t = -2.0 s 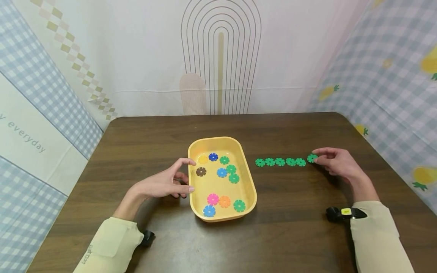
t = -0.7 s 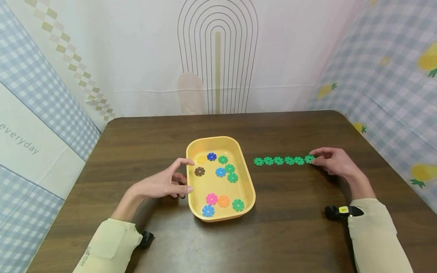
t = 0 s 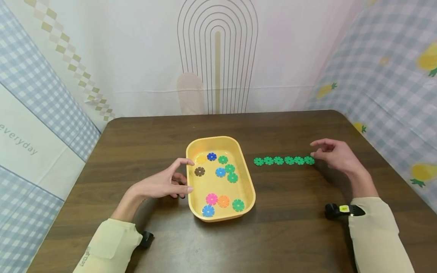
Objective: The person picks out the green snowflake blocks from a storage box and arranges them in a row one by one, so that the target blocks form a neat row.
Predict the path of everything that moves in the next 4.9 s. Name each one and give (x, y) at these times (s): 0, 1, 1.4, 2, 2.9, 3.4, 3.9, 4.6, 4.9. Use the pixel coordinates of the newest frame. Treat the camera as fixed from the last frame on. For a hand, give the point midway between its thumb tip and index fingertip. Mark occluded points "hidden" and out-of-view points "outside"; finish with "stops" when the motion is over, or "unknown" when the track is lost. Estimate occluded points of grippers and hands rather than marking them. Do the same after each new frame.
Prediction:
green snowflake block: (238, 205) (238, 205) (238, 205) (238, 205) (238, 205) (237, 203) (235, 200) (237, 197) (236, 195)
right hand: (311, 150) (252, 165) (242, 177) (237, 189) (237, 199) stops

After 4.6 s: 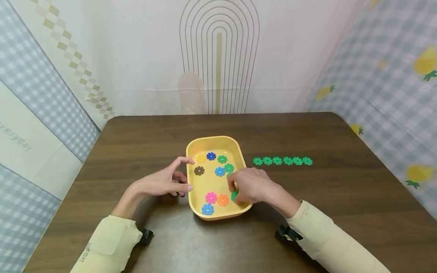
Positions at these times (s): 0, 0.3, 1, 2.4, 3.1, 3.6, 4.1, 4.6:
green snowflake block: (236, 196) (235, 194) (236, 189) (237, 178) (244, 172) (255, 166) (272, 160) (286, 152)
right hand: (236, 197) (236, 195) (235, 193) (238, 179) (245, 172) (257, 167) (273, 161) (288, 152)

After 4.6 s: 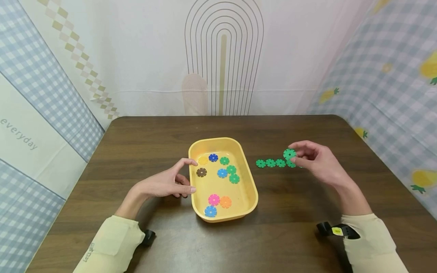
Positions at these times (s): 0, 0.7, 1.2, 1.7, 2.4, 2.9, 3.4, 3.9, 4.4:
green snowflake block: (290, 155) (311, 150) (316, 153) (321, 156) (324, 160) (323, 162) stops
right hand: (292, 154) (311, 150) (317, 152) (322, 155) (326, 158) (325, 161) (324, 162) (327, 159) (310, 141)

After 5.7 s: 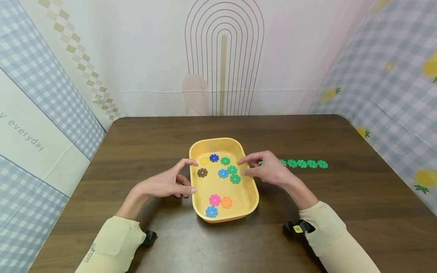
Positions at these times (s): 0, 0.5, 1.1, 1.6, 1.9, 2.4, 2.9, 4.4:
green snowflake block: (235, 179) (235, 179) (235, 179) (235, 178) (235, 178) (235, 178) (236, 180) (253, 157)
right hand: (242, 169) (237, 175) (235, 177) (235, 179) (236, 178) (238, 179) (241, 177) (258, 157)

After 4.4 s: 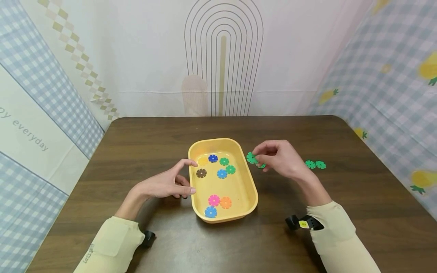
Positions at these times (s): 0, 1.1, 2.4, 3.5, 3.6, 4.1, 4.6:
green snowflake block: (252, 158) (275, 156) (312, 153) (333, 162) stops
right hand: (257, 157) (277, 156) (314, 152) (335, 161) stops

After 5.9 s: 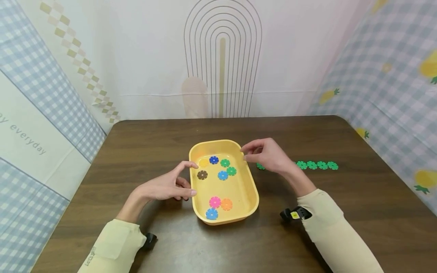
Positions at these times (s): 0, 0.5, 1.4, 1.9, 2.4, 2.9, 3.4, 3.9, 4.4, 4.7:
green snowflake block: (231, 171) (231, 171) (231, 171) (230, 170) (231, 171) (233, 172) (236, 163) (244, 155) (252, 154) (257, 154)
right hand: (245, 155) (237, 161) (232, 168) (233, 170) (236, 170) (237, 169) (242, 162) (249, 154) (255, 154) (259, 154)

